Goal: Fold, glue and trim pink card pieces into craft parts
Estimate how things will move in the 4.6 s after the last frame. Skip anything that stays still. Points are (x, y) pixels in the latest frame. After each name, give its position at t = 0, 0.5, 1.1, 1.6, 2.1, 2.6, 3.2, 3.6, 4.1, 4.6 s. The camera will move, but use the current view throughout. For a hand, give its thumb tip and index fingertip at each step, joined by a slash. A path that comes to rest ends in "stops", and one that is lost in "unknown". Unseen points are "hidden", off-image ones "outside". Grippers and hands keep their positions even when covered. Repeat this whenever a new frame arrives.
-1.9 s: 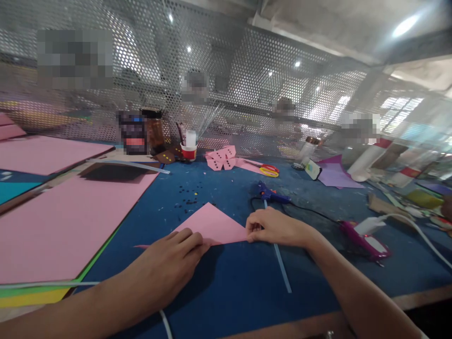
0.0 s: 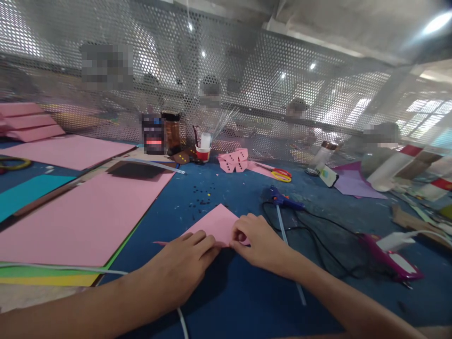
left hand: (201, 262)/(222, 249) (192, 261)/(212, 251) (192, 248)/(200, 256) (193, 242)/(194, 247) (190, 244)/(189, 245) (183, 248)/(180, 246) (171, 249)/(164, 245) (191, 239)/(189, 235) (208, 269)/(225, 256) (207, 267)/(223, 257)
right hand: (234, 242)/(236, 242) (233, 243)/(235, 242) (233, 242)/(235, 242) (235, 243)/(235, 243) (234, 242)/(236, 242) (234, 242)/(235, 243) (235, 243)/(236, 243) (234, 242)/(235, 242) (236, 242)/(236, 242) (248, 241)/(248, 242)

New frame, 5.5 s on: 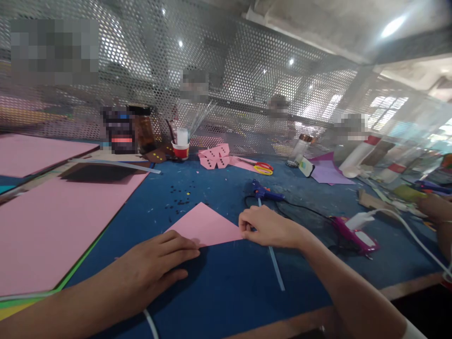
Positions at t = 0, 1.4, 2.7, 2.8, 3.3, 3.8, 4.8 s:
left hand: (186, 270)/(205, 257) (183, 254)/(203, 246) (183, 246)/(189, 252) (183, 245)/(189, 252) (185, 245)/(187, 251) (187, 240)/(182, 245) (171, 241)/(167, 245)
right hand: (247, 232)/(246, 234) (224, 242)/(226, 239) (223, 242)/(225, 244) (224, 241)/(225, 244) (223, 243)/(224, 245) (223, 239)/(224, 241) (228, 238)/(228, 239)

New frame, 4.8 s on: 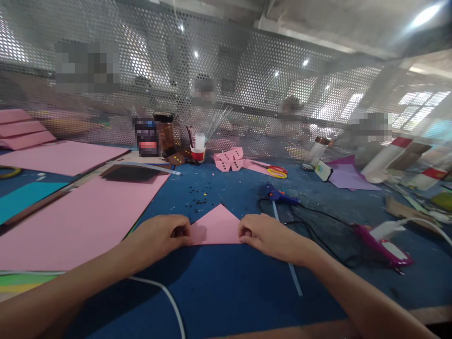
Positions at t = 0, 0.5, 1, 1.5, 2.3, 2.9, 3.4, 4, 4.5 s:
right hand: (243, 238)/(243, 239) (246, 238)/(247, 240) (252, 236)/(253, 240) (256, 236)/(257, 239) (255, 238)/(258, 238) (255, 238)/(258, 238) (255, 238)/(259, 238) (258, 241)/(262, 240) (258, 242)/(264, 239)

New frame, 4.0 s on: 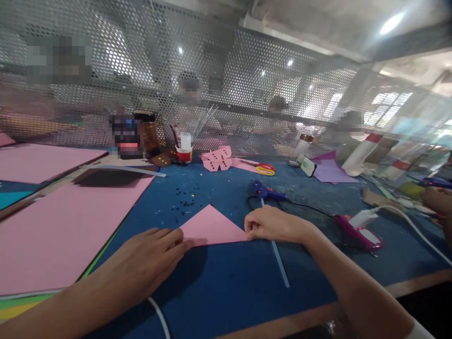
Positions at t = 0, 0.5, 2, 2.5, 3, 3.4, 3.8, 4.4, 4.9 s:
left hand: (175, 251)/(201, 243) (170, 251)/(205, 242) (186, 258)/(206, 246) (187, 259)/(207, 247) (201, 240)/(200, 246) (205, 236)/(201, 239) (203, 237)/(201, 237) (193, 241)/(194, 241) (180, 245)/(180, 244)
right hand: (248, 239)/(252, 237) (248, 240)/(253, 237) (222, 246)/(208, 246) (231, 245)/(217, 248) (218, 238)/(219, 238) (220, 240)/(217, 234) (227, 238)/(221, 234) (242, 236)/(233, 232) (248, 239)/(236, 232)

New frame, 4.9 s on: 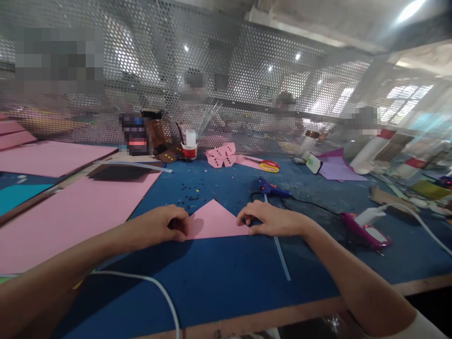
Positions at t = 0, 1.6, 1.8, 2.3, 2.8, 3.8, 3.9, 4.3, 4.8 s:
pink card triangle: (213, 222) hidden hidden (210, 226) (212, 223) (211, 207) stops
blue hot glue gun: (270, 189) (268, 191) (275, 181) (288, 178) stops
right hand: (250, 233)/(239, 226) (279, 194)/(274, 188) (285, 187)/(281, 181) (297, 183)/(295, 179) (255, 200)/(254, 197) (228, 220)/(229, 221) (228, 218)/(227, 218) (230, 220)/(226, 219) (226, 219)/(226, 221)

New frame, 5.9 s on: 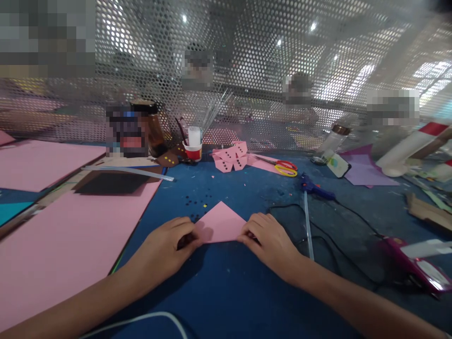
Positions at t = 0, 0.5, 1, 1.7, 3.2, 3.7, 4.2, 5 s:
left hand: (205, 235)/(195, 246) (196, 235)/(195, 236) (194, 235)/(194, 237) (188, 244)/(212, 244) (200, 254)/(220, 242) (202, 254)/(219, 243) (206, 256)/(218, 244) (193, 261)/(196, 247)
right hand: (240, 236)/(245, 238) (243, 234)/(247, 236) (248, 231)/(249, 235) (255, 231)/(249, 234) (274, 227)/(259, 229) (249, 247)/(226, 240) (246, 248)/(226, 240) (249, 249)/(236, 241)

